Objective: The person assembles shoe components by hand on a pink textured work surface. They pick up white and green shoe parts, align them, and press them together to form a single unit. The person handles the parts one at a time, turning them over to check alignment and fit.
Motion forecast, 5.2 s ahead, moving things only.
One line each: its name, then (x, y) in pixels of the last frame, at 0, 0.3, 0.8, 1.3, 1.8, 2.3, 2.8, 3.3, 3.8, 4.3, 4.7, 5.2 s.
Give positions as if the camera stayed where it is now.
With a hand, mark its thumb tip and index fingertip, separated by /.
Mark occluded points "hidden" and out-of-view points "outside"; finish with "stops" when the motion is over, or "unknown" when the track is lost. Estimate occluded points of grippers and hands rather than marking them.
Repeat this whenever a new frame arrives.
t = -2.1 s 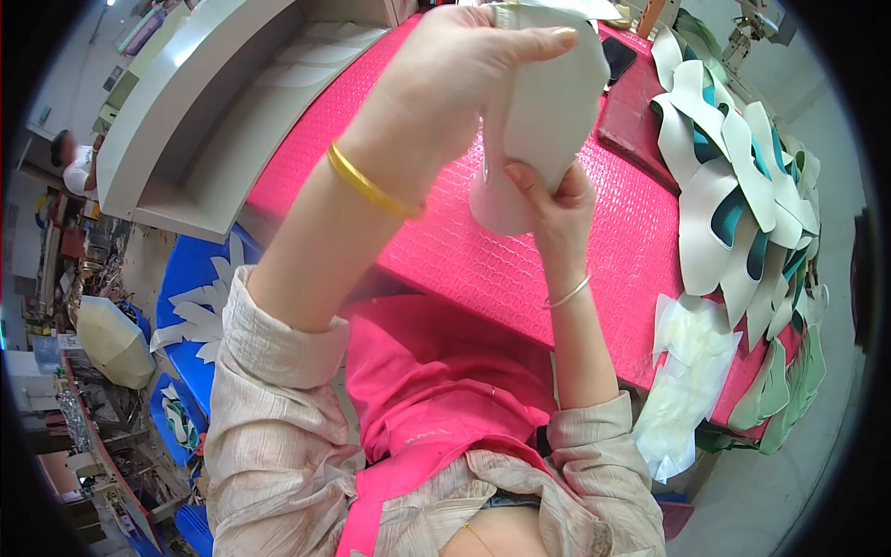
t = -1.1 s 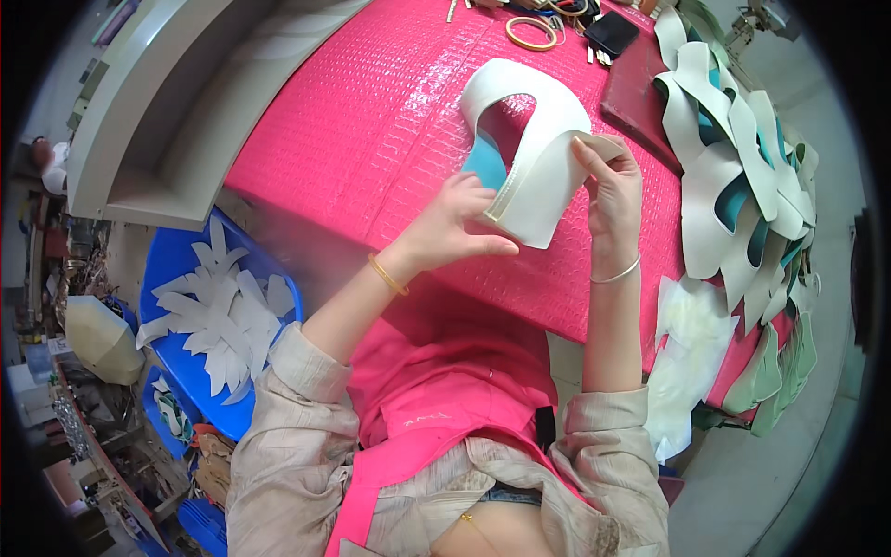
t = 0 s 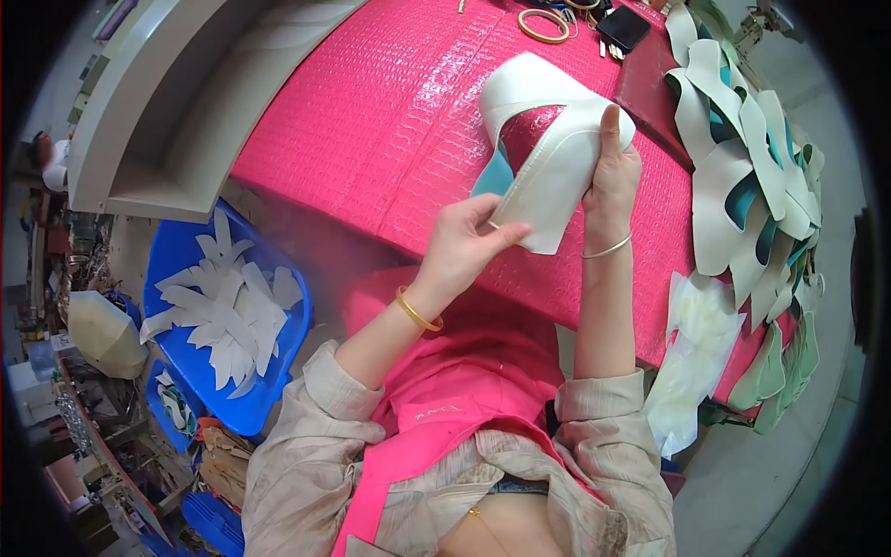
white shoe upper with green and teal lining: (546, 150) (521, 125) (488, 113) (501, 110) (522, 132) (533, 141) (526, 112) (482, 144) (514, 46) (486, 12) (534, 102) (531, 3)
left hand: (521, 230)/(523, 218) (488, 131)/(502, 142) (429, 73)/(456, 91) (437, 87)/(457, 112) (537, 228)/(541, 212) (559, 227)/(564, 213) (481, 141)/(475, 123) (410, 113)/(392, 109) (413, 23)/(491, 1) outside (556, 45)/(587, 50) outside
right hand: (608, 106)/(585, 116) (556, 124)/(532, 108) (502, 172)/(489, 155) (515, 176)/(493, 176) (589, 166)/(557, 174) (624, 134)/(554, 128) (498, 137)/(508, 131) (544, 101)/(565, 87) (665, 116)/(666, 100) (549, 236)/(566, 189) (661, 45)/(637, 38) (658, 66)/(614, 44)

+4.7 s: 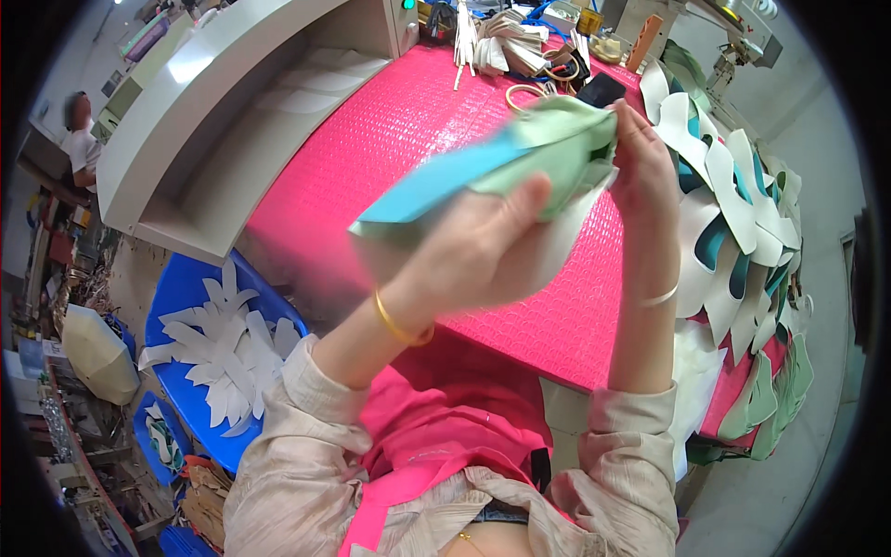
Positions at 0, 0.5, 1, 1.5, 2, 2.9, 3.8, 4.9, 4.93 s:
white shoe upper with green and teal lining: (501, 181) (495, 105) (516, 139) (519, 237) (527, 241) (570, 207) (490, 255) (504, 282) (503, 282)
left hand: (509, 141)/(541, 136) (440, 38)/(501, 37) (491, 10)/(523, 35) (519, 321)/(535, 301) (506, 310)/(528, 297) (524, 306)/(527, 290) (537, 315)/(524, 311) (495, 335)/(497, 314) (495, 339)/(500, 318)
right hand: (608, 117)/(589, 114) (600, 139)/(567, 124) (614, 190)/(580, 182) (551, 229)/(557, 226) (583, 221)/(564, 218) (608, 271)/(645, 229) (543, 340)/(535, 315) (543, 334)/(524, 303) (544, 336)/(524, 305)

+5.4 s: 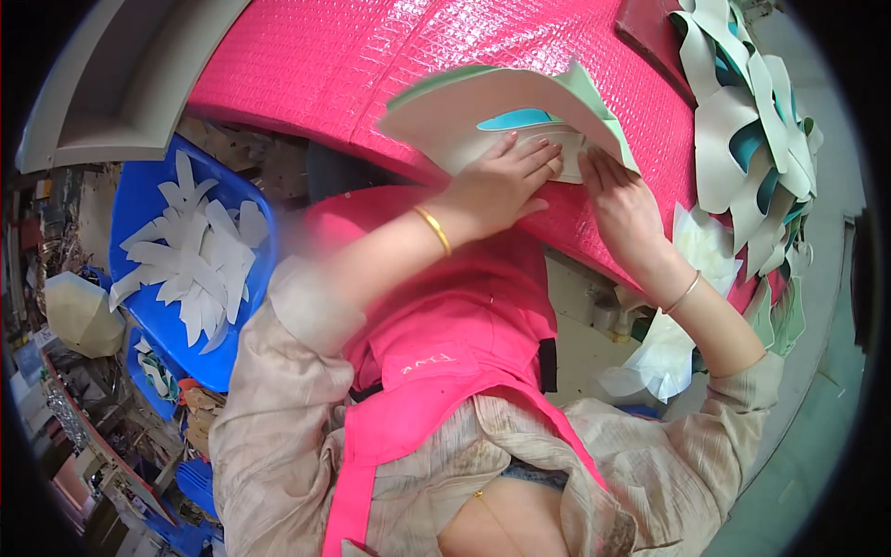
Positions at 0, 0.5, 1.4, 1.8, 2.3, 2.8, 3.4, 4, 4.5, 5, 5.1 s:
white shoe upper with green and teal lining: (508, 118) (503, 120) (584, 95) (602, 70) (551, 120) (555, 124) (563, 113) (539, 113) (518, 85) (513, 78) (509, 84)
left hand: (539, 196)/(556, 164) (535, 208)/(556, 180) (501, 144)/(533, 66) (576, 71)/(584, 57) (557, 158)/(556, 144) (540, 179)/(565, 168) (562, 140)/(570, 127) (525, 154)/(525, 150) (530, 129)/(520, 108) (538, 137)/(548, 115) (534, 178)/(555, 155)
right hand: (598, 196)/(587, 157) (590, 197)/(576, 156) (709, 130)/(705, 113) outside (611, 178)/(592, 145) (621, 188)/(621, 179) (626, 149)/(626, 147) (579, 168)/(571, 158) (563, 140)/(571, 122) stops

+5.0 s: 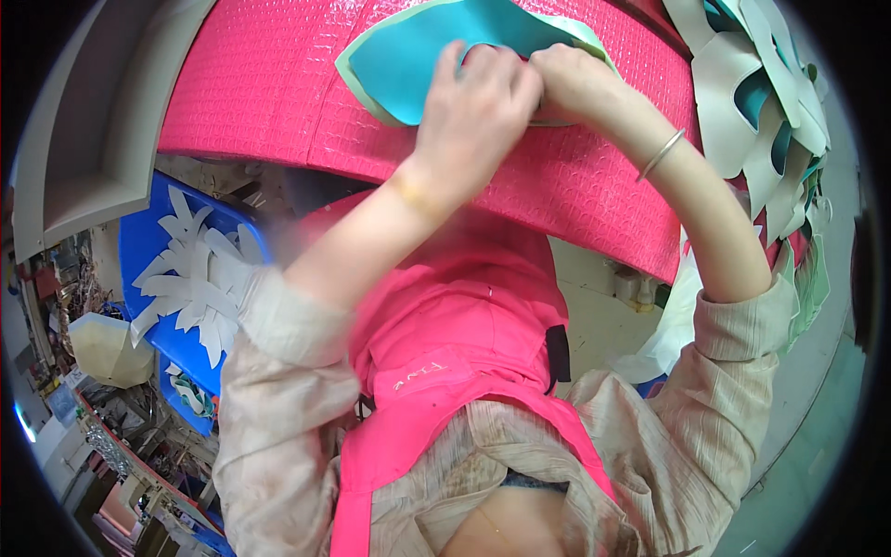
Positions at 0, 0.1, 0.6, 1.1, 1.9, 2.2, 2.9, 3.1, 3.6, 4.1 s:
white shoe upper with green and teal lining: (471, 56) (470, 62) (472, 68) (477, 68) (497, 63) (561, 61) (596, 71) (589, 69) (683, 77) (546, 74)
left hand: (507, 118)/(514, 91) (509, 165)/(528, 136) (523, 155)/(534, 121) (547, 161)/(553, 126) (586, 151)/(595, 119) (595, 147)/(600, 118) (573, 153)/(582, 130) (587, 150)/(597, 124) (598, 148)/(591, 144) (481, 192)/(488, 168)
right hand: (536, 110)/(544, 89) (535, 111)/(545, 90) (547, 101)/(543, 87) (571, 104)/(564, 84) (600, 107)/(595, 92) (595, 65)/(586, 36) (614, 103)/(607, 85) (616, 103)/(612, 88) (663, 132)/(658, 108) (521, 143)/(517, 114)

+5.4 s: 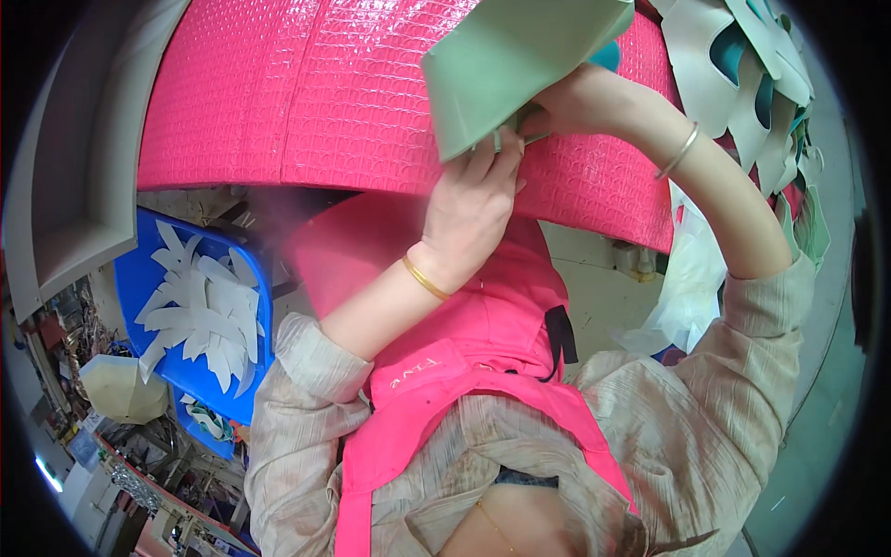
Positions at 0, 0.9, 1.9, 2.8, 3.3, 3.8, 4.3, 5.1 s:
white shoe upper with green and teal lining: (518, 67) (525, 66) (537, 60) (522, 42) (523, 84) (579, 54) (593, 123) (483, 44)
left hand: (510, 184)/(517, 138) (564, 164)/(557, 118) (603, 153)/(577, 107) (440, 146)/(435, 135) (521, 188)/(534, 149) (573, 197)/(566, 176) (499, 199)/(501, 166) (500, 102)/(512, 85)
right hand: (526, 114)/(511, 93) (560, 93)/(554, 79) (573, 78)/(546, 58) (474, 145)/(455, 96) (621, 197)/(623, 190) (624, 187)/(607, 159) (582, 216)/(553, 171) (643, 132)/(649, 77)

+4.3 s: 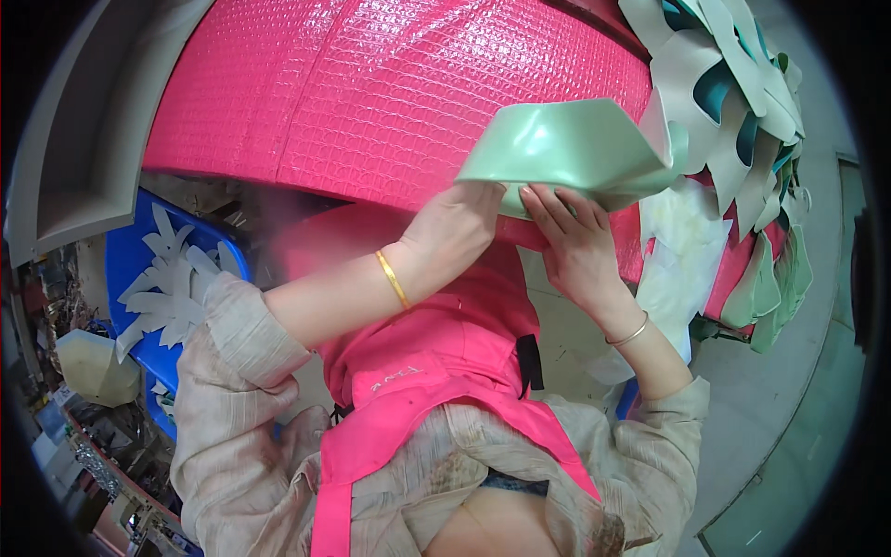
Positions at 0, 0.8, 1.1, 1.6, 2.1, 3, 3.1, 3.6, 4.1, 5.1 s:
white shoe upper with green and teal lining: (571, 153) (470, 74) (374, 120) (394, 114) (455, 153) (471, 178) (466, 167) (470, 171) (470, 180) (488, 176)
left hand: (476, 218)/(481, 188) (479, 126)/(493, 113) (320, 218)/(335, 217) (339, 44)/(323, 57) (455, 115)/(409, 73) (418, 144)/(401, 136) (457, 255)/(433, 229) (446, 230)/(443, 214) (438, 217)/(434, 173) (461, 162)/(464, 123)
right hand: (554, 241)/(528, 196) (608, 159)/(615, 107) (420, 108)/(418, 69) (451, 132)/(439, 113) (503, 105)/(483, 95) (505, 137)/(508, 105) (476, 128)/(478, 94) (483, 98)/(457, 57) (446, 129)/(435, 110) (481, 115)/(482, 91)

